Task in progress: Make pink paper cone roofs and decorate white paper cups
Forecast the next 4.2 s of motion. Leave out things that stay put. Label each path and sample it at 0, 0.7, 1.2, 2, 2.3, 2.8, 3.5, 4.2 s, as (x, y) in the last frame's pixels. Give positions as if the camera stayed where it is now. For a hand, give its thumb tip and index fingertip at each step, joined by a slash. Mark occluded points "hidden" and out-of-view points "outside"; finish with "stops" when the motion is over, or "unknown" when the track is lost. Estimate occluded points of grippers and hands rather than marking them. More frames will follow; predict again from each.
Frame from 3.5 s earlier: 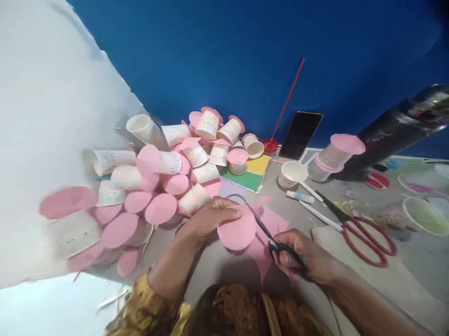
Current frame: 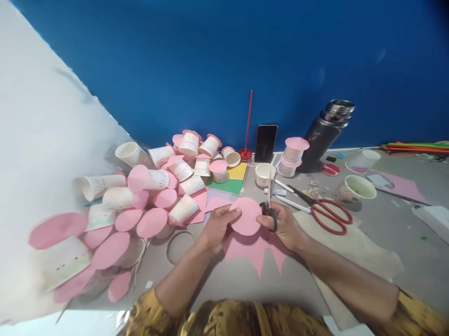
pink paper circle: (246, 217) (235, 220) (230, 216) (230, 215) (228, 215) (228, 217) (227, 217) (242, 212)
black-handled scissors: (269, 204) (261, 221) (260, 219) (258, 220) (256, 221) (255, 221) (254, 222) (267, 204)
left hand: (245, 210)/(247, 214) (241, 205)/(239, 210) (235, 199)/(233, 208) (234, 199)/(233, 209) (233, 199)/(232, 208) (233, 201)/(232, 209) (232, 202)/(228, 212) (241, 201)/(235, 206)
right hand: (254, 218)/(260, 216) (269, 233)/(262, 239) (271, 228)/(264, 241) (262, 230)/(263, 241) (258, 233)/(263, 239) (256, 235)/(263, 241) (253, 238)/(263, 242) (253, 221)/(258, 217)

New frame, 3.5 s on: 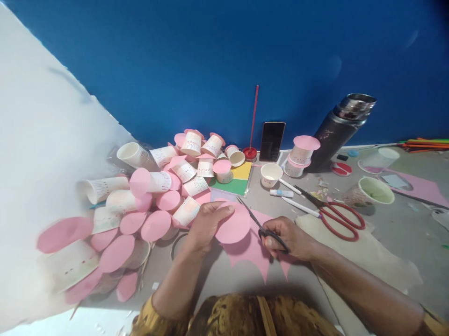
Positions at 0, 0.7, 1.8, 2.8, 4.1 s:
pink paper circle: (232, 223) (248, 217) (259, 219) (236, 204) (235, 204)
black-handled scissors: (261, 228) (274, 209) (285, 198) (260, 220) (261, 220)
left hand: (238, 208)/(234, 217) (247, 207)/(241, 210) (261, 224)/(257, 216) (248, 207)/(243, 199) (248, 207)/(243, 200)
right hand: (261, 247)/(270, 248) (260, 227)/(265, 221) (271, 208)/(273, 208) (261, 227)/(262, 241) (260, 227)/(263, 240)

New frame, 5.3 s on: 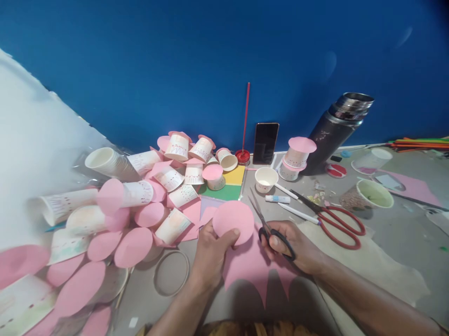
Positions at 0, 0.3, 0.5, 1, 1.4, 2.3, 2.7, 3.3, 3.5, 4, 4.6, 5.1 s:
pink paper circle: (233, 222) (237, 227) (245, 231) (232, 227) (226, 224) stops
black-handled scissors: (267, 229) (271, 219) (277, 217) (260, 236) stops
left hand: (240, 230)/(234, 227) (243, 236)/(240, 225) (254, 239)/(248, 224) (237, 222)/(235, 223) (229, 222)/(223, 236) (230, 222)/(225, 234) (226, 221)/(222, 234) (227, 219)/(228, 221) stops
right hand: (269, 240)/(267, 251) (263, 238)/(263, 238) (257, 237)/(264, 233) (262, 248)/(259, 258) (259, 252)/(258, 260) (256, 254)/(259, 261) (252, 258)/(261, 263) (257, 252)/(259, 261) stops

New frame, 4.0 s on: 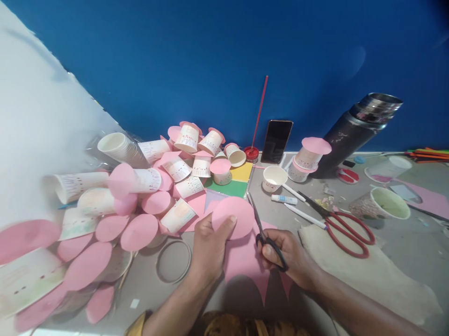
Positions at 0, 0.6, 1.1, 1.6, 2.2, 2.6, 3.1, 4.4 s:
pink paper circle: (233, 217) (233, 217) (232, 217) (233, 218) (243, 226) (250, 236) (256, 236) (261, 233)
black-handled scissors: (263, 235) (263, 236) (263, 235) (262, 236) (274, 217) (291, 224) (281, 235) (280, 223)
left hand: (235, 215)/(236, 217) (236, 215)/(236, 216) (234, 214)/(235, 214) (235, 215)/(236, 217) (247, 221)/(246, 218) (258, 231)/(256, 225) (267, 237)/(268, 235) (263, 234)/(265, 239)
right hand: (263, 249)/(261, 257) (261, 250)/(261, 256) (261, 250)/(262, 257) (258, 251)/(263, 257) (261, 235)/(266, 233) (271, 236)/(268, 216) (271, 240)/(273, 234) (262, 234)/(269, 225)

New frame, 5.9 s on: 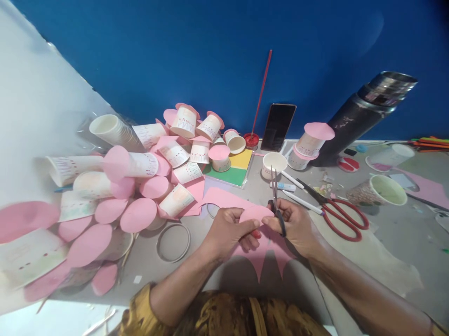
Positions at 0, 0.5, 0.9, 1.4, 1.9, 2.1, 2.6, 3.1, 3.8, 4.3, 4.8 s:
pink paper circle: (256, 216) (257, 217) (257, 217) (257, 219) (257, 223) (257, 222) (256, 218) (254, 218) (264, 205) (259, 209) (261, 212)
black-handled scissors: (276, 205) (279, 205) (278, 206) (275, 206) (276, 208) (276, 208) (275, 209) (275, 212) (292, 197) (279, 200) (281, 201)
left hand: (264, 222)/(258, 230) (265, 218)/(254, 229) (266, 218)/(254, 230) (264, 224)/(257, 234) (267, 231)/(261, 237) (267, 230)/(262, 239) (266, 224)/(258, 234) (264, 226)/(254, 218) (253, 217)/(242, 211) (258, 219)/(252, 226) (260, 222)/(256, 229)
right hand: (261, 222)/(268, 216) (262, 220)/(270, 216) (260, 219)/(270, 215) (260, 225)/(266, 216) (261, 224)/(267, 214) (260, 224)/(267, 215) (260, 226)/(269, 220) (259, 225)/(269, 218) (272, 209)/(281, 205) (263, 220)/(270, 213) (266, 221)/(269, 214)

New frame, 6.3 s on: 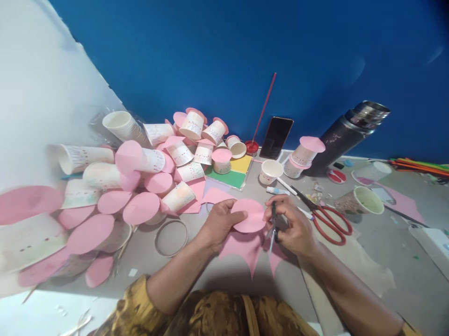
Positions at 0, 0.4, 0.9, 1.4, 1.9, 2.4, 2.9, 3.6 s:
pink paper circle: (248, 216) (250, 217) (233, 195) (233, 195) (233, 195) (233, 195) (229, 192) (253, 214)
black-handled scissors: (274, 224) (275, 202) (268, 207) (254, 225) (253, 223) (253, 223) (255, 223) (282, 203)
left hand: (253, 213)/(248, 209) (248, 213)/(247, 206) (233, 198)/(232, 198) (229, 198)/(225, 203) (231, 198)/(227, 203) (231, 197)/(230, 201) (225, 195)/(219, 204) (253, 216)/(253, 215)
right hand: (273, 223)/(267, 220) (261, 213)/(267, 206) (259, 215)/(259, 216) (244, 240)/(261, 240) (246, 237)/(261, 242) (245, 241)/(262, 242) (252, 242)/(255, 241) (262, 215)/(267, 211)

